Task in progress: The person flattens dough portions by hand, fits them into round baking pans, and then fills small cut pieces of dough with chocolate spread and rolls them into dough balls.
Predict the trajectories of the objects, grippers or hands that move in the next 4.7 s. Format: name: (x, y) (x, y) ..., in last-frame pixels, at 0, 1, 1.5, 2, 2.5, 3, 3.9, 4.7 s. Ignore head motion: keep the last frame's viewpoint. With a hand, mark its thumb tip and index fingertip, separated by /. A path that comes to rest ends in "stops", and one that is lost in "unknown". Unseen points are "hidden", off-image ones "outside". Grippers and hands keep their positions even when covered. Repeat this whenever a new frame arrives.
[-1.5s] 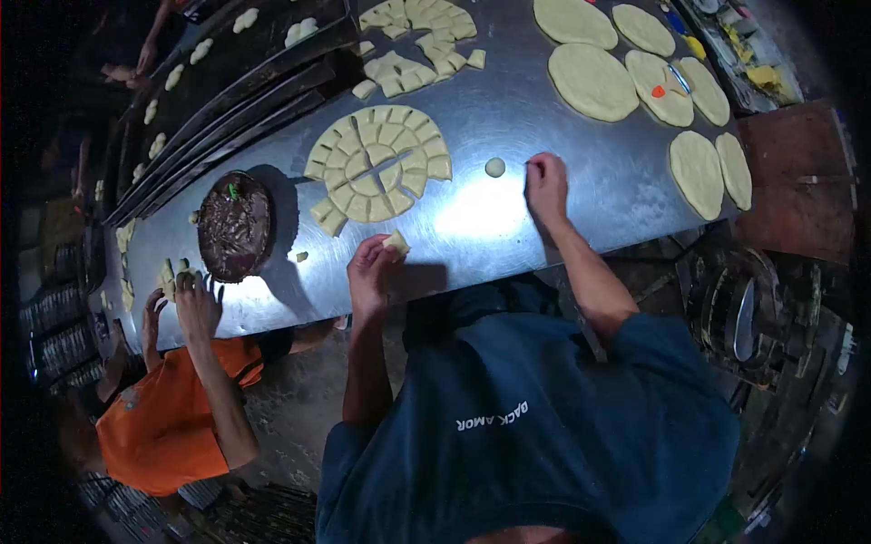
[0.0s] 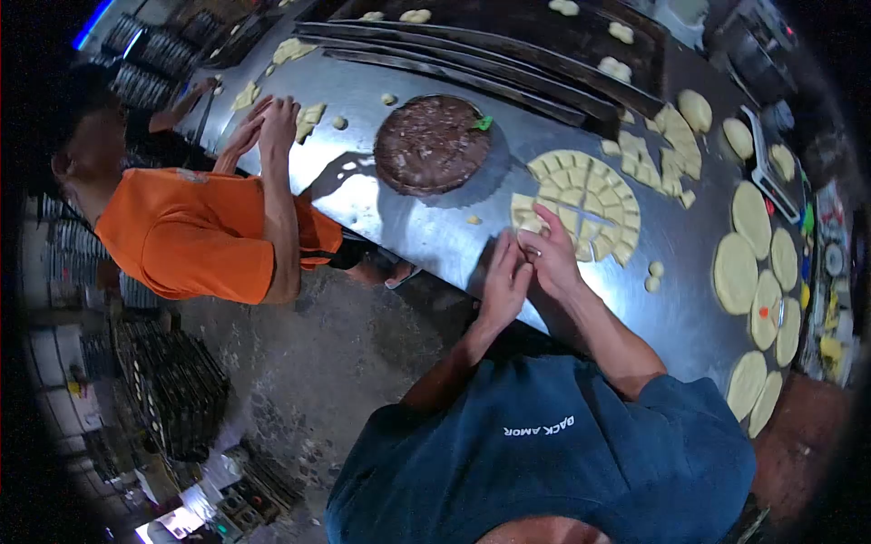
dough piece with chocolate filling: (524, 242) (433, 205) (525, 257) (495, 246) (522, 244) (645, 329) hidden (668, 290)
small cut dough piece: (523, 220) (523, 220) (523, 220) (523, 220) (523, 220) (523, 220) (550, 275) (542, 275)
left hand: (523, 262)/(513, 235) (430, 220)/(435, 214) (511, 262)/(512, 250) (486, 249)/(495, 236) (523, 249)/(534, 239) (573, 270)/(577, 256) (545, 277)/(545, 260) (547, 271)/(543, 263)
right hand: (530, 227)/(533, 205) (436, 201)/(418, 191) (536, 267)/(532, 239) (505, 248)/(506, 239) (534, 251)/(538, 244) (638, 349)/(642, 341) (656, 310)/(658, 308) (669, 295)/(681, 284)

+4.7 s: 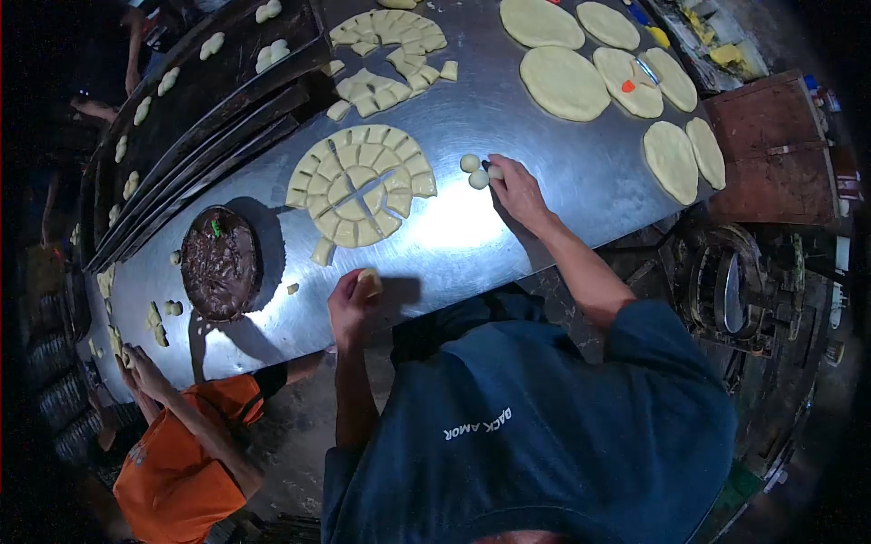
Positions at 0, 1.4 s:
left hand: (365, 278)/(362, 270) (253, 323)/(251, 314)
right hand: (499, 175)/(502, 154) (241, 286)/(226, 291)

